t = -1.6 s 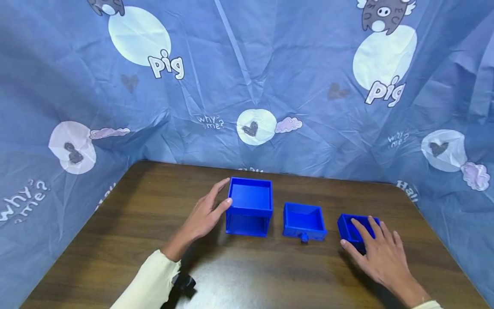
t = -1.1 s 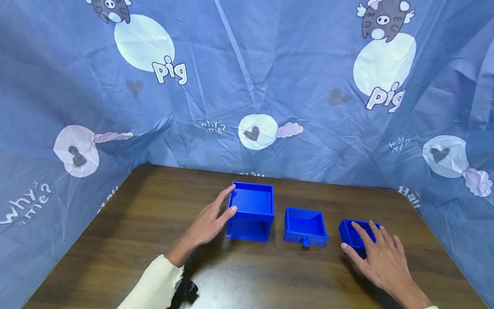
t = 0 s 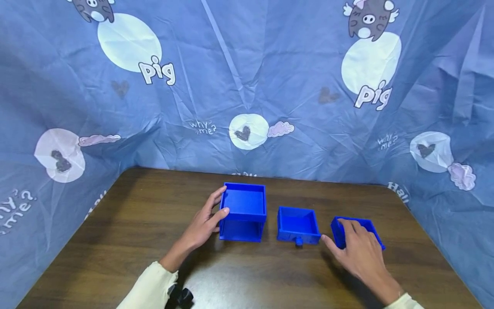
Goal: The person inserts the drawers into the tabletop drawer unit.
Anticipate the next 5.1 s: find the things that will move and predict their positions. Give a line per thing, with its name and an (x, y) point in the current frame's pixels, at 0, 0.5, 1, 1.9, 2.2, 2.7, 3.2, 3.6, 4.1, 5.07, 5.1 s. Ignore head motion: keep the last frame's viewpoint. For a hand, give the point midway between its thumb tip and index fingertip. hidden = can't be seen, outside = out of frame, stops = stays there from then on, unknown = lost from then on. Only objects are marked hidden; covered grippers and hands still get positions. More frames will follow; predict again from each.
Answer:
small blue plastic drawer: (299, 225) (299, 225) (299, 225) (299, 225) (299, 225) (296, 223) (297, 220) (298, 219) (300, 218) (292, 231) (291, 231)
right hand: (324, 224) (318, 227) (309, 235) (297, 242) (295, 241) (293, 239) (296, 232) (296, 228) (296, 227) (288, 242) (288, 242)

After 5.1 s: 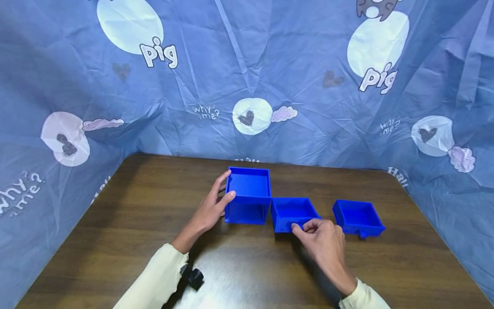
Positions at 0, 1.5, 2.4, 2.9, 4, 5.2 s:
small blue plastic drawer: (294, 215) (277, 241) (253, 239) (250, 233) (249, 228) (247, 226)
right hand: (292, 225) (279, 252) (256, 251) (253, 243) (252, 237) (246, 239)

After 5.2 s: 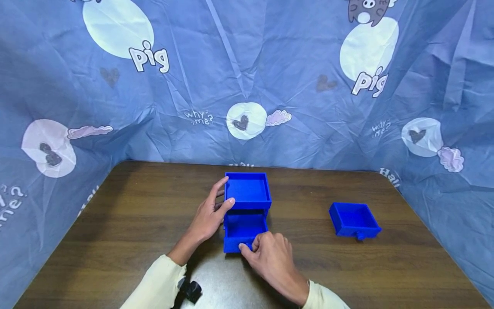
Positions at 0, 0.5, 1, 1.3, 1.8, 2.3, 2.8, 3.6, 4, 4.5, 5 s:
small blue plastic drawer: (245, 233) (245, 234) (243, 231) (244, 230) (245, 229) (244, 227) (245, 226) (244, 223) (245, 222) stops
right hand: (244, 246) (243, 251) (239, 250) (242, 252) (246, 248) (243, 246) (243, 244) (243, 240) (243, 238) (243, 235) (243, 232)

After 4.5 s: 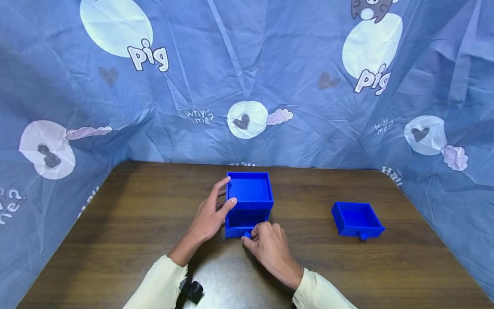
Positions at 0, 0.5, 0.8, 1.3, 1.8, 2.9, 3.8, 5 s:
right hand: (245, 236) (245, 233) (244, 229) (244, 226) (244, 225) (260, 220) (302, 216) (332, 218)

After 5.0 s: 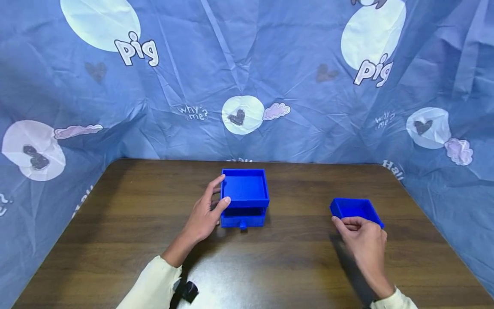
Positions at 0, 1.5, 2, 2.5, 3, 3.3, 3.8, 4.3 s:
right hand: (330, 216) (357, 227) (355, 230) (351, 228) (348, 225) stops

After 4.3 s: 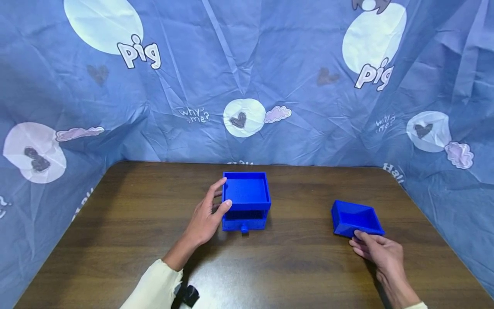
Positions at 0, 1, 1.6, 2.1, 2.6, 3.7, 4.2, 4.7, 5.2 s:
small blue plastic drawer: (357, 219) (345, 219) (332, 221) (319, 224) (310, 229) (296, 235) (289, 238) (282, 241) (274, 244)
right hand: (349, 228) (337, 229) (324, 234) (314, 238) (306, 243) (295, 251) (289, 254) (283, 256) (275, 260)

